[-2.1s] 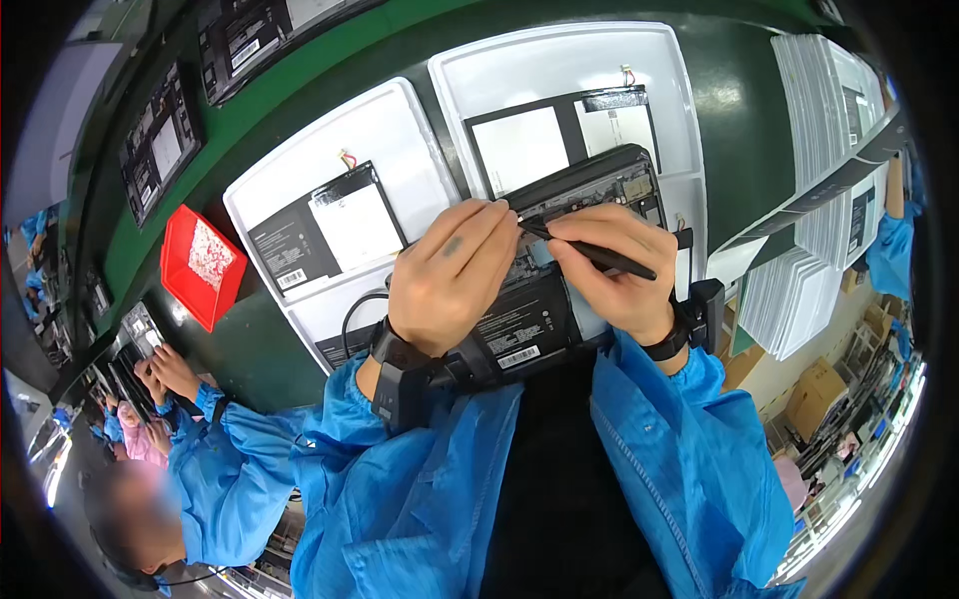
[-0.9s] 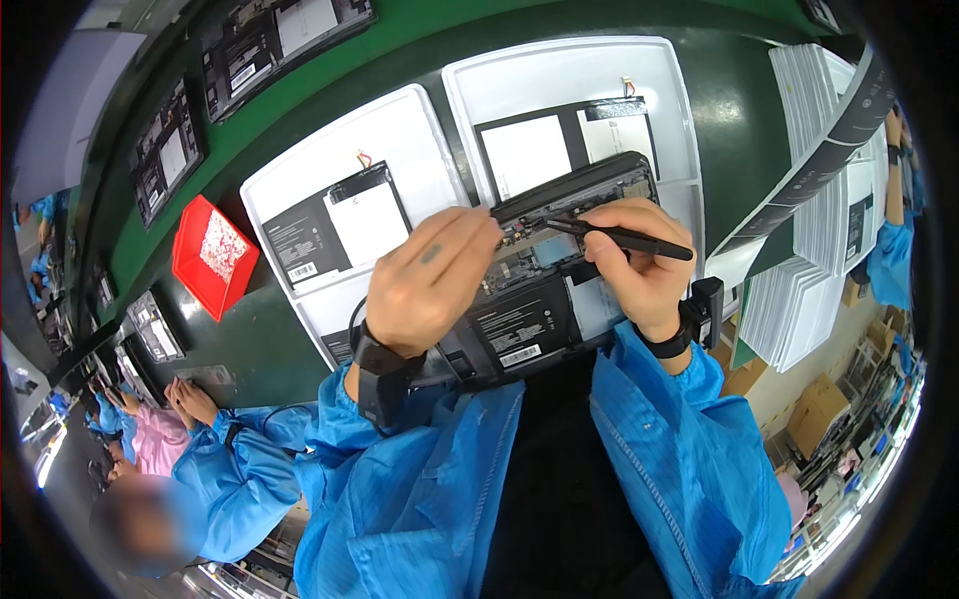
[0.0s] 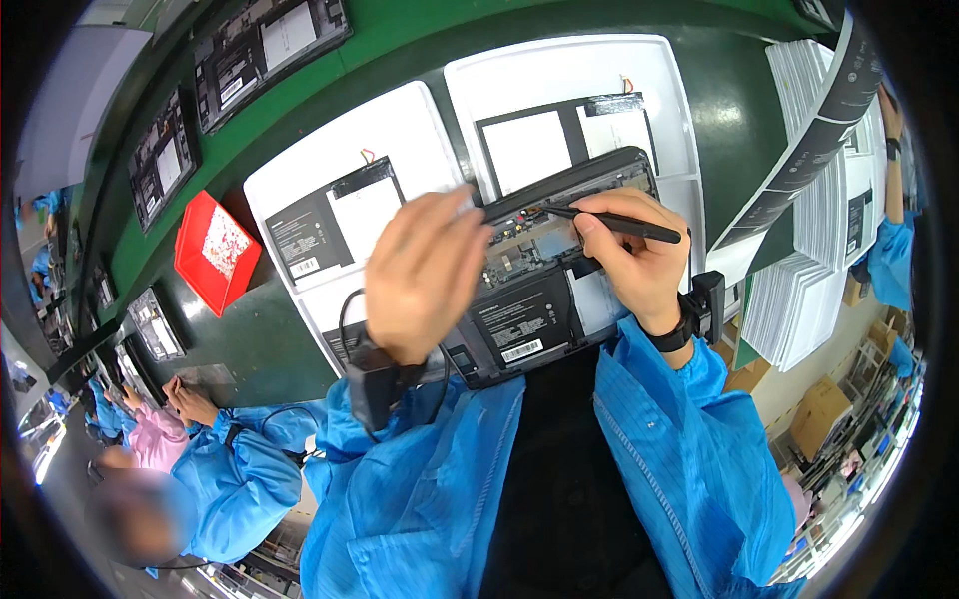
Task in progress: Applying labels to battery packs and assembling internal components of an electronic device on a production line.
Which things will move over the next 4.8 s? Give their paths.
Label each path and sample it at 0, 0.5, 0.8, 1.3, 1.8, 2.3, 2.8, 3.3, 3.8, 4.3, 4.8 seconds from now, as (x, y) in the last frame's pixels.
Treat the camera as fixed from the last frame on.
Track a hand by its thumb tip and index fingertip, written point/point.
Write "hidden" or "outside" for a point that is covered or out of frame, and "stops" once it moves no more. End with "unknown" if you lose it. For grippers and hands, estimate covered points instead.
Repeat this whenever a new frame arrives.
black tweezers: (614, 223) (592, 230) (587, 236) (583, 233) (577, 240) (574, 238) (572, 239) (568, 238) (554, 248) (542, 253) (539, 245)
open black tablet chassis: (529, 268) (499, 274) (486, 286) (490, 283) (489, 290) (485, 297) (483, 301) (479, 308) stops
left hand: (475, 235)/(473, 213) (488, 236)/(488, 220) (486, 243)/(482, 230) (482, 237)/(471, 221) (481, 256)/(487, 236) (477, 261)/(490, 235) (475, 264)/(488, 235) (474, 258)/(487, 232) (468, 263)/(479, 239) (462, 262)/(473, 239) (460, 263)/(470, 240)
right hand: (578, 222)/(582, 203) (557, 230)/(559, 212) (550, 236)/(552, 217) (550, 235)/(548, 213) (542, 238)/(542, 219) (541, 239)/(539, 217) (539, 240)/(538, 218) (536, 239)/(537, 218) (522, 249)/(523, 229) (511, 253)/(509, 232) (510, 250)/(508, 228)

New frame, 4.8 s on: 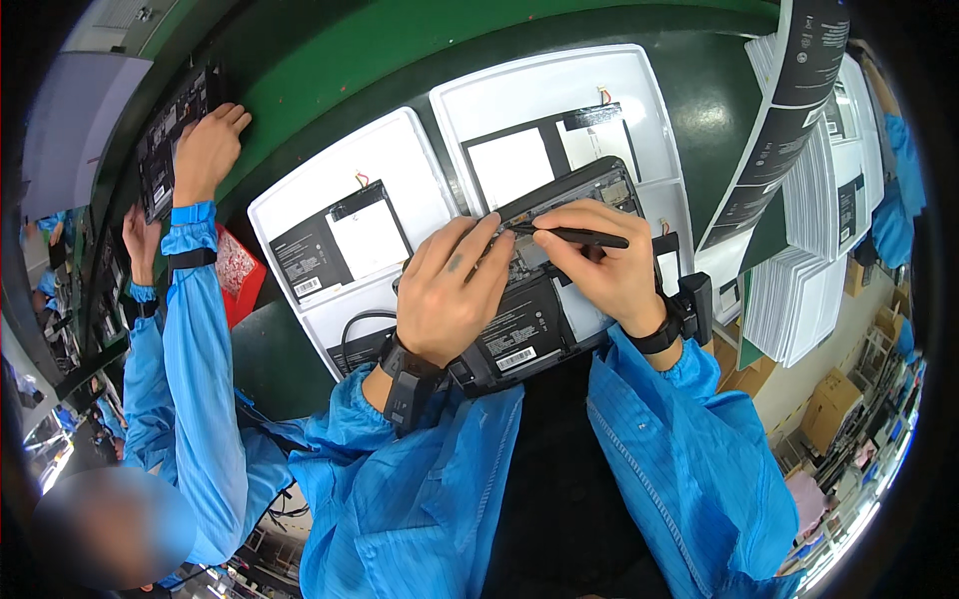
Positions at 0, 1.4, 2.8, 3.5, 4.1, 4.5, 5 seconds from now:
black tweezers: (571, 235) (670, 217) (743, 236) (741, 231) (777, 247) (657, 228) (614, 225)
open black tablet chassis: (523, 276) (536, 280) (312, 53) stops
open black tablet chassis: hidden hidden outside outside (583, 169) (529, 275) (525, 276)
left hand: (496, 258)/(507, 234) (438, 315)/(410, 324) outside outside (434, 83)/(457, 81) (441, 241)/(448, 210) (520, 228)/(521, 207)
right hand: (544, 241)/(542, 220) (643, 220)/(640, 202) (729, 214)/(736, 210) (727, 213)/(733, 210) (764, 235)/(758, 223) (633, 239)/(629, 213) (581, 227)/(582, 204)

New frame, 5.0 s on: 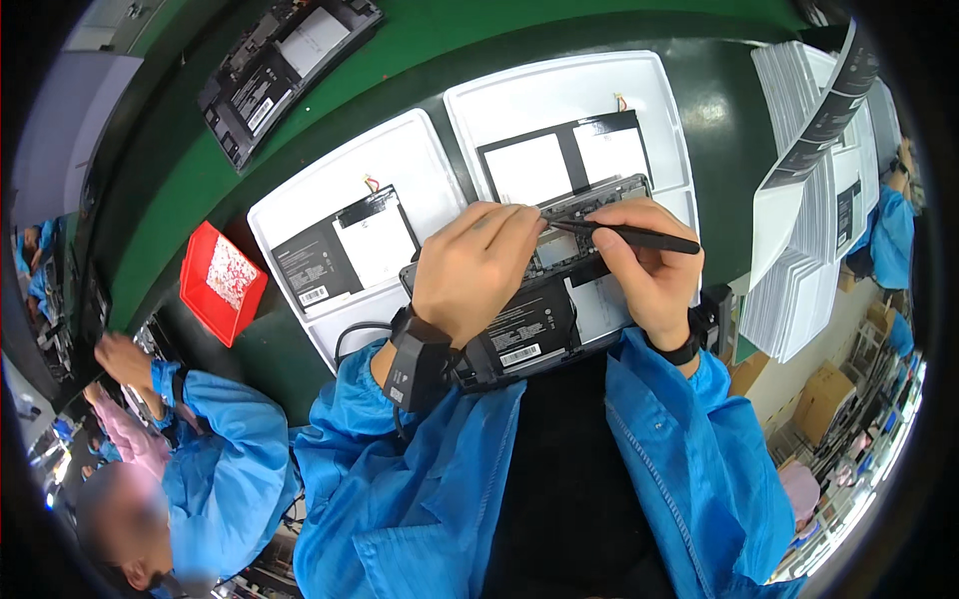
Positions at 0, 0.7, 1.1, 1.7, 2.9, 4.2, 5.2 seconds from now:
black tweezers: (629, 235) (594, 239) (591, 247) (624, 232) (615, 220) (610, 208) (607, 203)
open black tablet chassis: (536, 285) (540, 270) (545, 267) (539, 274) (540, 267) (542, 256) (541, 255)
left hand: (531, 234)/(533, 214) (514, 239)/(519, 220) (514, 234)/(519, 217) (306, 240)/(300, 222) (521, 223)/(524, 206) (529, 214)/(522, 206) (517, 228)/(533, 205)
right hand: (595, 236)/(597, 213) (564, 242)/(568, 221) (559, 244)/(561, 225) (587, 231)/(588, 214) (586, 218)/(586, 201) (581, 208)/(581, 197) (582, 203)/(581, 191)

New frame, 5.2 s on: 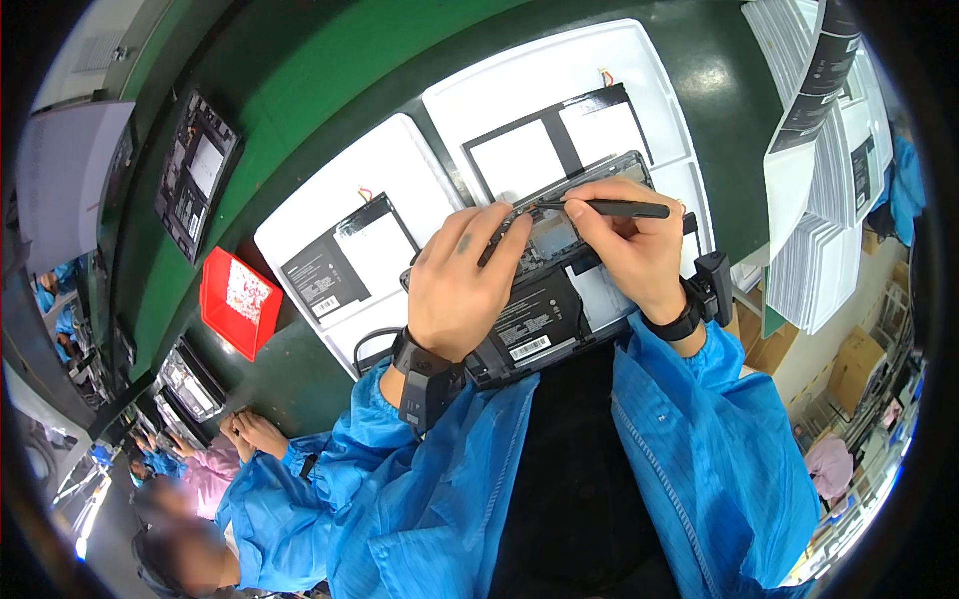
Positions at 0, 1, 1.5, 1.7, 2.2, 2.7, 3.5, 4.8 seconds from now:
black tweezers: (602, 207) (588, 215) (599, 207) (694, 188) (706, 158) (702, 81) hidden (710, 24)
open black tablet chassis: (535, 271) (532, 265) (533, 268) (555, 260) (567, 231) (360, 6) hidden (325, 24)
left hand: (508, 243)/(520, 219) (505, 244)/(518, 217) (493, 241)/(497, 217) (387, 266)/(381, 255) (442, 256)/(407, 199) (293, 40)/(285, 28) outside (470, 241)/(476, 195)
right hand: (574, 209)/(571, 196) (560, 220)/(559, 202) (569, 211)/(568, 193) (663, 182)/(665, 165) (700, 156)/(687, 141) (686, 60)/(678, 54) outside (683, 14)/(678, 7)

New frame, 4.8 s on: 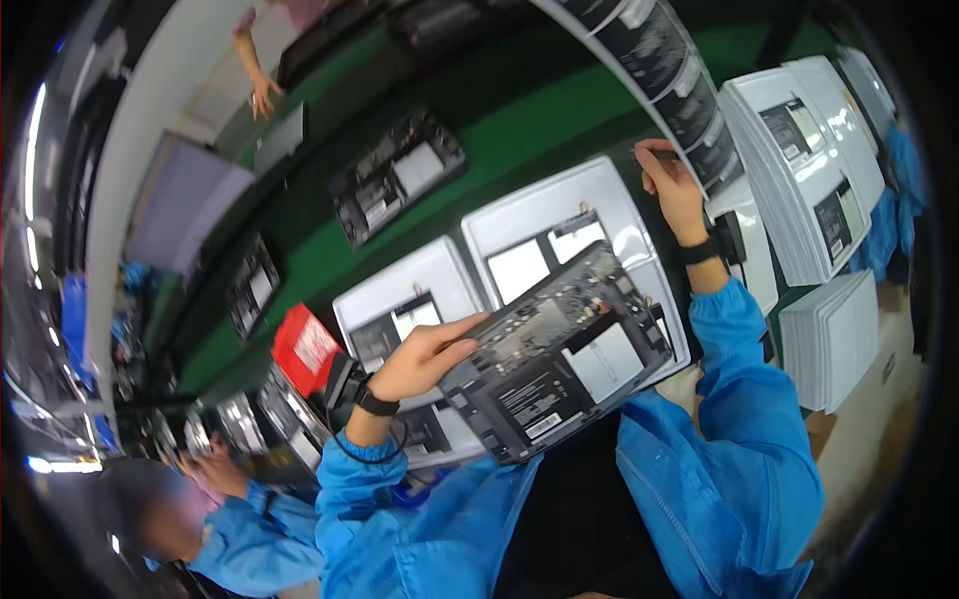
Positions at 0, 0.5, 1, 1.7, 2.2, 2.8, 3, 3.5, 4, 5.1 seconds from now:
black tweezers: (661, 154) (613, 295) (588, 311) (583, 312) (577, 317) (593, 307) (598, 306) (597, 307) (593, 306) (594, 296)
left hand: (474, 346)/(483, 316) (547, 314)/(542, 294) (533, 325)/(525, 307) (525, 325)/(523, 309) (521, 325)/(522, 308) (420, 317)/(421, 301) (297, 337)/(291, 334) (465, 330)/(458, 304) (525, 318)/(525, 304) (530, 309)/(522, 300)
right hand: (638, 154)/(636, 148) (593, 309)/(592, 289) (564, 317)/(565, 300) (560, 316)/(561, 302) (555, 320)/(552, 308) (569, 315)/(569, 298) (575, 312)/(578, 296) (575, 312)/(577, 297) (570, 308)/(571, 295) (573, 297)/(573, 290)

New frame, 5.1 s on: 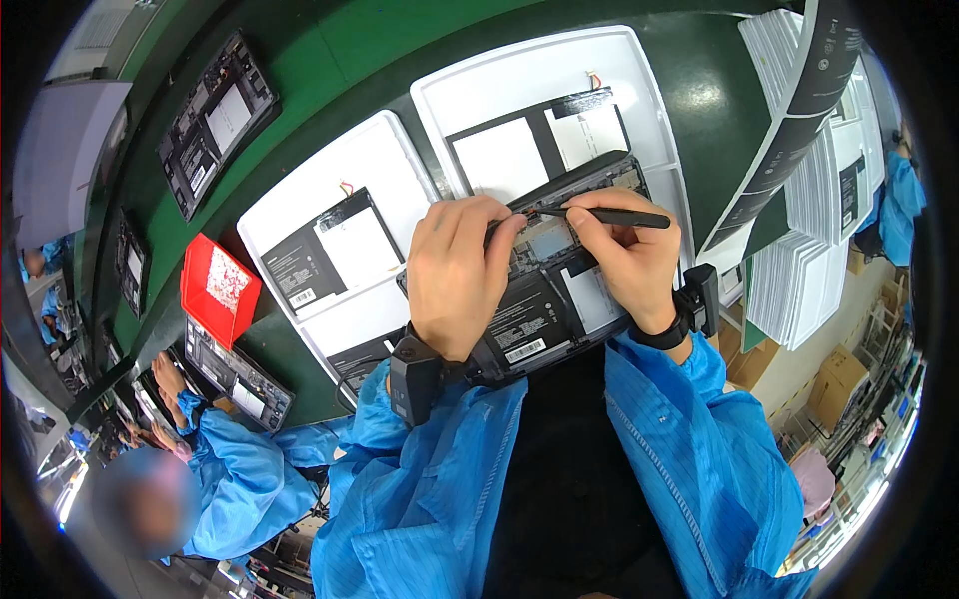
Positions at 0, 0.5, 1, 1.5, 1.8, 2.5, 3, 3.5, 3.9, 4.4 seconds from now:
black tweezers: (602, 216) (599, 208) (599, 202) (590, 206) (583, 211) (634, 180) (706, 147) hidden hidden hidden
open black tablet chassis: (532, 271) (535, 263) (537, 258) (534, 251) (534, 253) (532, 261) (415, 61) outside stops
strip of black labels: (790, 138) (790, 138) (790, 138) (790, 138) (790, 138) (790, 138) (790, 138) (790, 138) (694, 19) (719, 51)
left hand: (510, 226)/(499, 215) (500, 247)/(518, 216) (499, 245)/(519, 206) (500, 238)/(515, 210) (505, 239)/(520, 212) (453, 307)/(422, 269) (294, 102)/(289, 72) (465, 4)/outside (724, 200)/(728, 179) (715, 204)/(732, 196)
right hand: (573, 214)/(572, 203) (569, 208)/(568, 197) (568, 203)/(570, 191) (562, 210)/(563, 191) (552, 214)/(554, 196) (606, 179)/(597, 175) (693, 157)/(712, 127) (783, 189)/(810, 157) (732, 224)/(745, 209) (737, 260)/(748, 249)

